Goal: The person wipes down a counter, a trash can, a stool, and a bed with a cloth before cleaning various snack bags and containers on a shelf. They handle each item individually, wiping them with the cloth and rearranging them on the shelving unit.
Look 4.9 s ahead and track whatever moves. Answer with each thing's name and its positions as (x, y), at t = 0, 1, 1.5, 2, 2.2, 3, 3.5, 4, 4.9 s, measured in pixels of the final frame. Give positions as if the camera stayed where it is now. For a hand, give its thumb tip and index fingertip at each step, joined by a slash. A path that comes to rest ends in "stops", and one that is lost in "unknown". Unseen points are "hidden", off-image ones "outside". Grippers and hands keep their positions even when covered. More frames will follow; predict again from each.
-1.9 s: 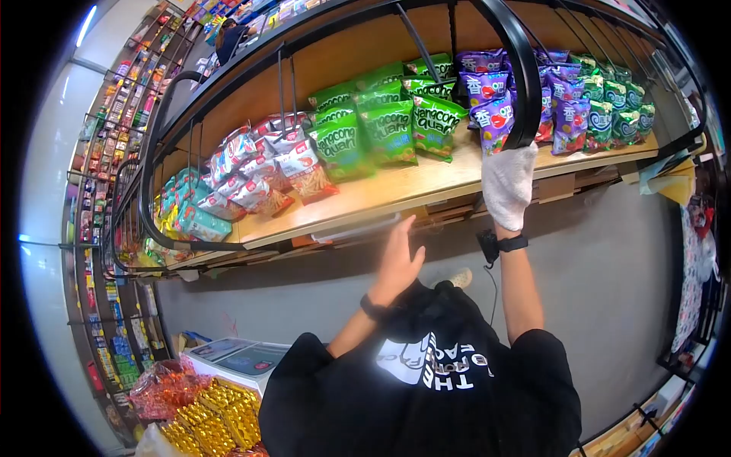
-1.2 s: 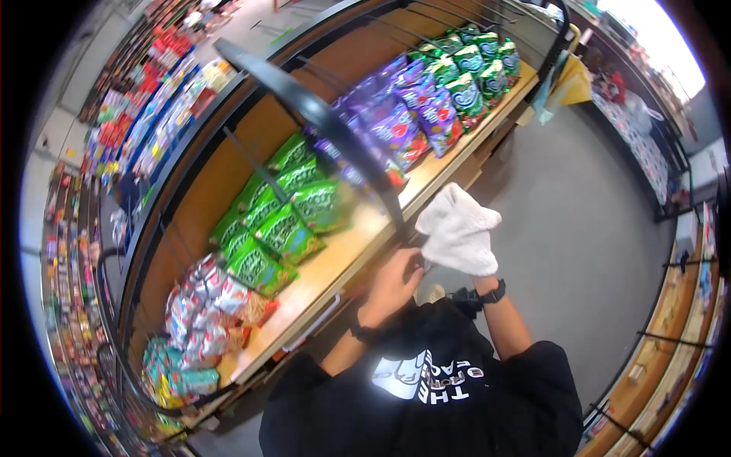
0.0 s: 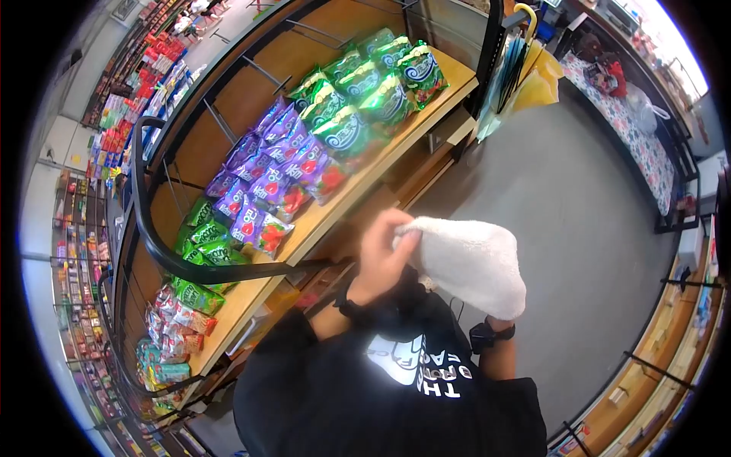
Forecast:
white cloth: (472, 262) (536, 105) (575, 94) (641, 118) (642, 104) (580, 15) (550, 1) outside (468, 1)
left hand: (414, 232)/(411, 224) (439, 88)/(418, 75) (537, 86)/(537, 75) (628, 109)/(622, 107) (631, 93)/(625, 87) (584, 29)/(570, 15) (562, 17)/(546, 12) (524, 11)/(518, 12) (497, 11)/(490, 11)
right hand: (487, 268)/(487, 245) (544, 97)/(535, 90) (591, 96)/(579, 89) (648, 122)/(637, 114) (650, 113)/(639, 106) (596, 16)/(579, 11) outside (504, 0)/outside (472, 5)/(471, 5)

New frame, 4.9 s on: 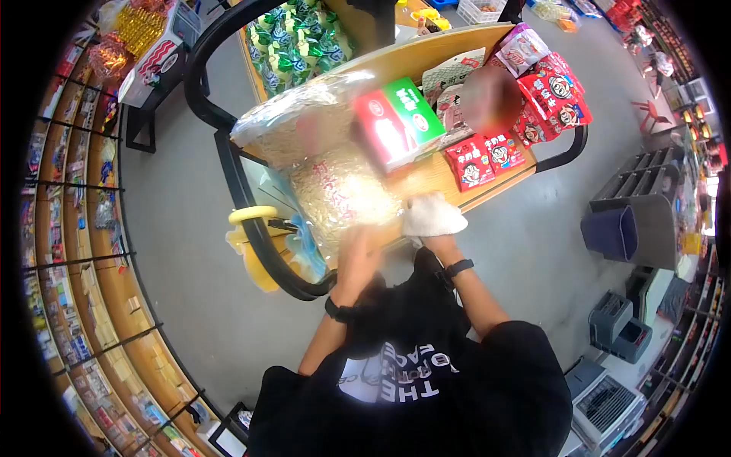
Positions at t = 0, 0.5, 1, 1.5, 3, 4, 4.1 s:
white cloth: (433, 217) (449, 221) (481, 213) (469, 205) (456, 208) (426, 198) (403, 213)
clear bag of oat flakes: (345, 197) (336, 197) (335, 189) (301, 146) (306, 146) (312, 156) (314, 157)
left hand: (377, 247)/(372, 227) (380, 227)/(378, 195) (367, 214)/(366, 199) (319, 151)/(310, 138) (323, 159)/(319, 144) (343, 175)/(339, 158) (364, 204)/(367, 198)
right hand: (418, 217)/(422, 218) (441, 229)/(433, 214) (476, 235)/(471, 205) (464, 213)/(462, 189) (450, 210)/(437, 191) (412, 219)/(411, 208) (391, 226)/(390, 215)

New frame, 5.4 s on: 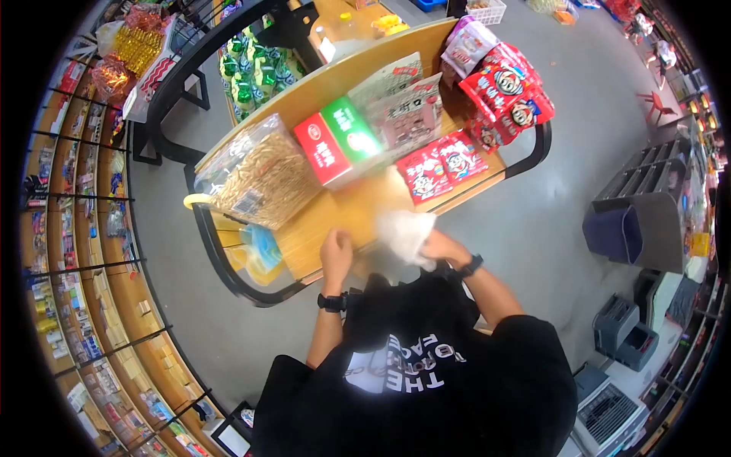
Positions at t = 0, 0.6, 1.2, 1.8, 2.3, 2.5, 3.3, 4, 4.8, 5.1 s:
white cloth: (405, 235) (533, 231) (485, 216) (445, 215) (455, 232) (429, 240) (223, 266) (220, 281) (221, 281) (214, 340)
red milk candy packet: (424, 175) (428, 177) (409, 215) (378, 246) (398, 192) (389, 191) (385, 198) stops
left hand: (346, 237)/(345, 234) (425, 177)/(410, 167) (398, 227)/(374, 201) (368, 269)/(349, 233) (392, 195)/(380, 187) (380, 197)/(360, 194) (244, 371)/(243, 367) (208, 347)/(208, 345) (152, 246)/(154, 242) (136, 222)/(137, 218)
right hand: (401, 242)/(395, 237) (515, 227)/(514, 206) (451, 227)/(450, 209) (450, 196)/(441, 192) (422, 223)/(422, 211) (408, 234)/(403, 219) (227, 285)/(217, 271) (226, 295)/(206, 276) (223, 280)/(215, 268) (213, 342)/(213, 353)

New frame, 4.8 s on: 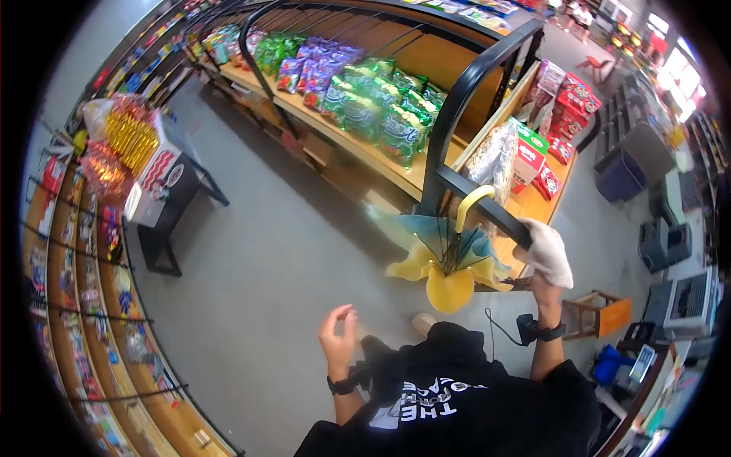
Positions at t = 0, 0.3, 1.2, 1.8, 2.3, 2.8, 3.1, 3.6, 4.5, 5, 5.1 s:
white cloth: (547, 251) (597, 278) (455, 137) (454, 134) (356, 137) (272, 126) (236, 87) (236, 50) (246, 55) (246, 43) (248, 52)
left hand: (349, 314)/(348, 307) (278, 297)/(280, 290) (265, 204)/(267, 201) (283, 164)/(287, 160) (219, 146)/(222, 141) (212, 138)/(216, 113) (219, 95)/(218, 88) (233, 55)/(234, 51) (238, 59)/(248, 50) (237, 49)/(246, 41) (240, 55)/(249, 47)
right hand: (535, 261)/(540, 241) (581, 301)/(598, 297) (431, 137)/(448, 128) (448, 123)/(463, 117) (348, 135)/(364, 134) (254, 149)/(263, 133) (232, 100)/(233, 90) (225, 48)/(227, 41) (241, 60)/(249, 50) (240, 54)/(248, 43) (245, 61)/(251, 50)

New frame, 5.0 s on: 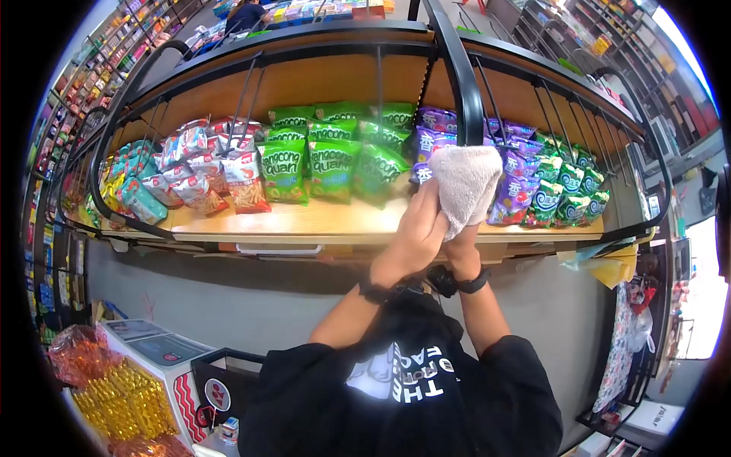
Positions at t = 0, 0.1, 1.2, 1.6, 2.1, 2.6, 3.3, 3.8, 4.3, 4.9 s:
white cloth: (465, 185) (457, 204) (433, 229) (452, 213) (439, 233) (379, 279) (215, 329) (145, 289) (107, 230) (91, 188)
left hand: (443, 210)/(444, 177) (437, 219)/(439, 188) (425, 248)/(423, 224) (443, 240)/(433, 211) (437, 259)/(425, 232) (366, 299)/(356, 273) (219, 349)/(209, 326) (144, 317)/(139, 307) (109, 259)/(101, 252) (118, 239)/(115, 219)
right hand: (426, 215)/(442, 179) (423, 220)/(437, 192) (412, 246)/(426, 223) (424, 240)/(436, 213) (423, 248)/(425, 227) (367, 288)/(377, 255) (220, 325)/(208, 305) (145, 283)/(141, 267) (109, 235)/(103, 223) (90, 194)/(89, 168)

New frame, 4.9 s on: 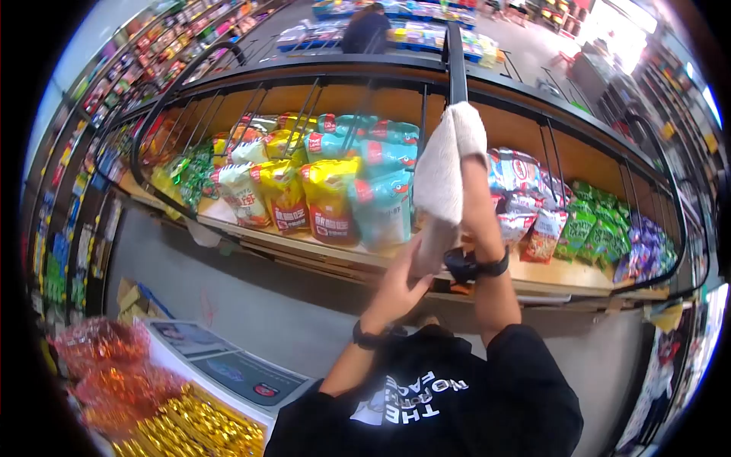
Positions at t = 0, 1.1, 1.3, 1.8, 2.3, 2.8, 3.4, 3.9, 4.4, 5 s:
white cloth: (445, 171) (440, 208) (435, 219) (432, 234) (434, 242) (446, 302) (345, 286) (263, 257) (203, 217) (166, 198)
left hand: (429, 276)/(417, 238) (412, 284)/(415, 250) (415, 280)/(413, 246) (419, 280)/(416, 249) (419, 285)/(415, 252) (400, 293)/(395, 265) (303, 315)/(293, 297) (253, 329)/(244, 314) (194, 278)/(187, 267) (167, 227)/(162, 223)
right hand: (425, 178)/(446, 127) (427, 225)/(437, 194) (425, 231)/(431, 202) (411, 236)/(423, 218) (420, 243)/(429, 221) (422, 286)/(433, 264) (325, 302)/(328, 279) (242, 277)/(244, 256) (189, 228)/(194, 211) (157, 210)/(167, 195)

